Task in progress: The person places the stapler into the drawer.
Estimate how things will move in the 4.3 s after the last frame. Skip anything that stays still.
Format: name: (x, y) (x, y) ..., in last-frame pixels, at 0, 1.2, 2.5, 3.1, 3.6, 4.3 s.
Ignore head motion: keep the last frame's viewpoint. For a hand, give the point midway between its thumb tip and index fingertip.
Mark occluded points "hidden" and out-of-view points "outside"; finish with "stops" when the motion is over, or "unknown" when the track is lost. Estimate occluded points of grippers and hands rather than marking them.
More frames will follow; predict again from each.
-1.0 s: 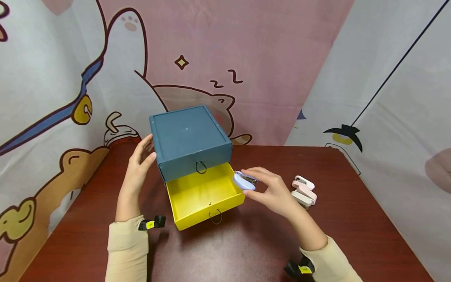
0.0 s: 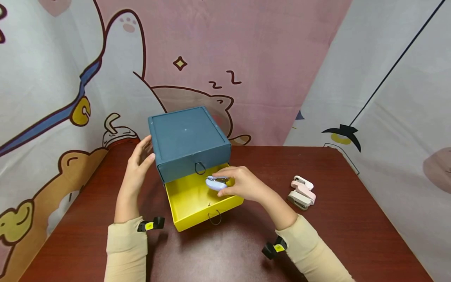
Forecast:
lavender blue mini stapler: (217, 183) (224, 191) stops
right hand: (219, 187) (270, 178) (314, 179) (314, 185) (314, 183) (317, 180)

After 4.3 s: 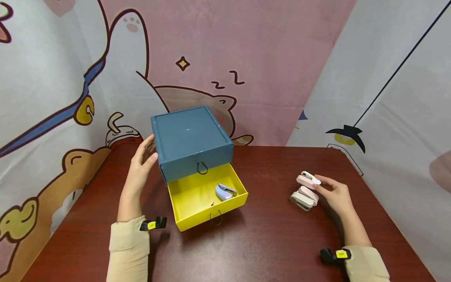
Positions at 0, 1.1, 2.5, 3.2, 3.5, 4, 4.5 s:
white and pale pink mini stapler: (309, 180) (278, 174) (211, 188) (210, 196) stops
right hand: (320, 181) (291, 176) (220, 189) (225, 191) (239, 190) (270, 188) (293, 189)

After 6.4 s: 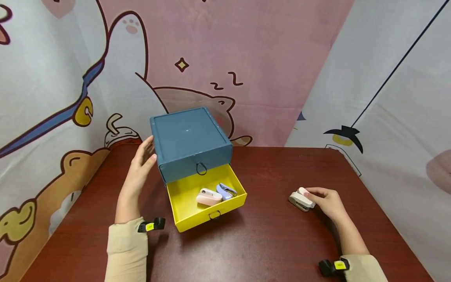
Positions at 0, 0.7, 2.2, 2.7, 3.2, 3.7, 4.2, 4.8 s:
pink-topped white mini stapler: (307, 195) (306, 191) (255, 183) (223, 186) (201, 194) (195, 200) (192, 211) (192, 211)
right hand: (311, 192) (312, 187) (261, 178) (228, 183) (202, 191) (194, 197) (197, 197) (226, 202)

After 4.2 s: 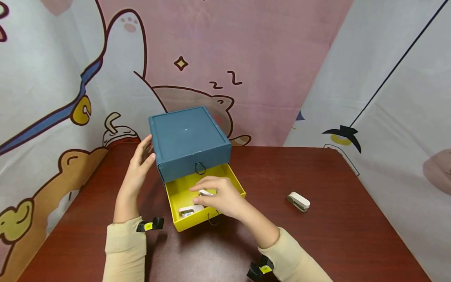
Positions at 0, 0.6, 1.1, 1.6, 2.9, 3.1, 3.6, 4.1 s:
yellow drawer with loop handle: (205, 197) (205, 197) (205, 197) (205, 197) (198, 182) stops
right hand: (196, 196) (225, 202) (226, 220) (223, 220) (207, 189) (206, 187) (214, 193) (207, 198)

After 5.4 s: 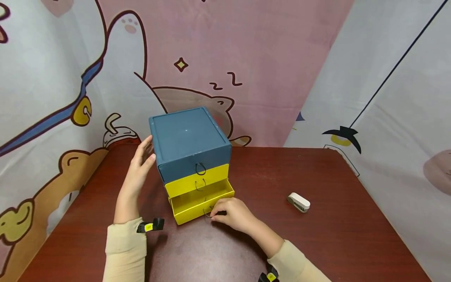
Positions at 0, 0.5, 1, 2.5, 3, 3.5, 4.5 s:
cream and olive mini stapler: (299, 202) (299, 202) (299, 202) (298, 201) (298, 201) (293, 200) (249, 195)
right hand: (216, 219) (222, 234) (237, 220) (296, 196) (296, 196) (290, 195) (246, 192)

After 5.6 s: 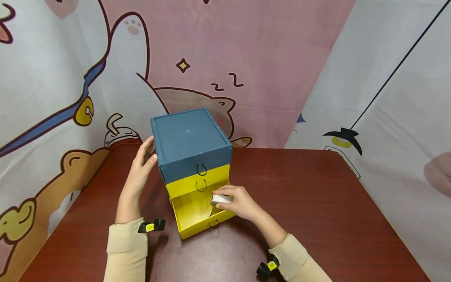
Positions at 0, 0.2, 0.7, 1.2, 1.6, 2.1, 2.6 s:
right hand: (219, 200) (219, 200) (224, 207) (224, 226) (222, 228) (219, 229) unknown

